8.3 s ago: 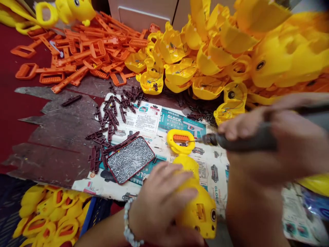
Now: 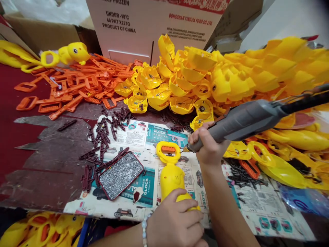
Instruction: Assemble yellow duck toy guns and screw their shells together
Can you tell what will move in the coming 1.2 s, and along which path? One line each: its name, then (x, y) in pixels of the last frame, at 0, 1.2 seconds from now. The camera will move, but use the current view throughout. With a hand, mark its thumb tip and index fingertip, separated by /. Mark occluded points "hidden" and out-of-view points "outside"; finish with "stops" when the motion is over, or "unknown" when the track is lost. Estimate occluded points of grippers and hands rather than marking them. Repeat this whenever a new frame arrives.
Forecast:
assembled yellow duck toy gun: (173, 182) (163, 217)
left hand: (208, 243)/(198, 230) outside
right hand: (198, 128)/(206, 129) outside

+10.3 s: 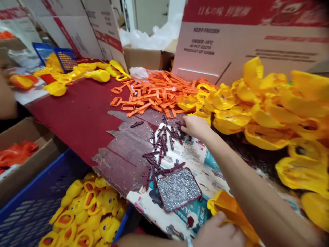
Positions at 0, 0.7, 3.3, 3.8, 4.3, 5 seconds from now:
yellow duck half shell: hidden (234, 246) hidden hidden (234, 232) (238, 237)
dark brown plastic rod: hidden hidden hidden hidden (279, 221) (268, 221)
right hand: (181, 125)/(184, 124) (229, 206)/(229, 212) unknown

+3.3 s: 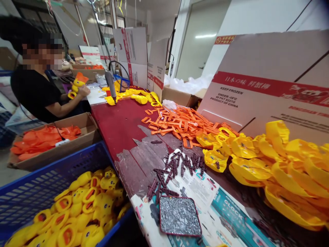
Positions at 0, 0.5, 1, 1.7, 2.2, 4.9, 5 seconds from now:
orange trigger lever: hidden hidden hidden hidden hidden (221, 244) outside

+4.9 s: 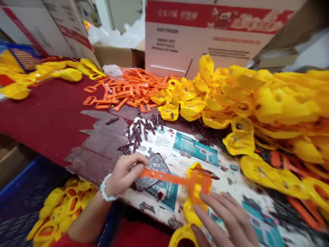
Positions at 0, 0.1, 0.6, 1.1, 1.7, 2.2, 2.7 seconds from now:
yellow duck half shell: hidden (205, 199) (204, 203) (205, 212) (203, 211) (202, 208) (211, 214)
orange trigger lever: (177, 179) (181, 202) (229, 226) (226, 219) (208, 204) (208, 208) (217, 221)
left hand: (142, 161)/(146, 164) (159, 177)/(164, 182) (197, 237)/(202, 220) (192, 190)/(193, 172) (189, 186)/(192, 176) (197, 189)/(197, 178) (202, 191)/(202, 177)

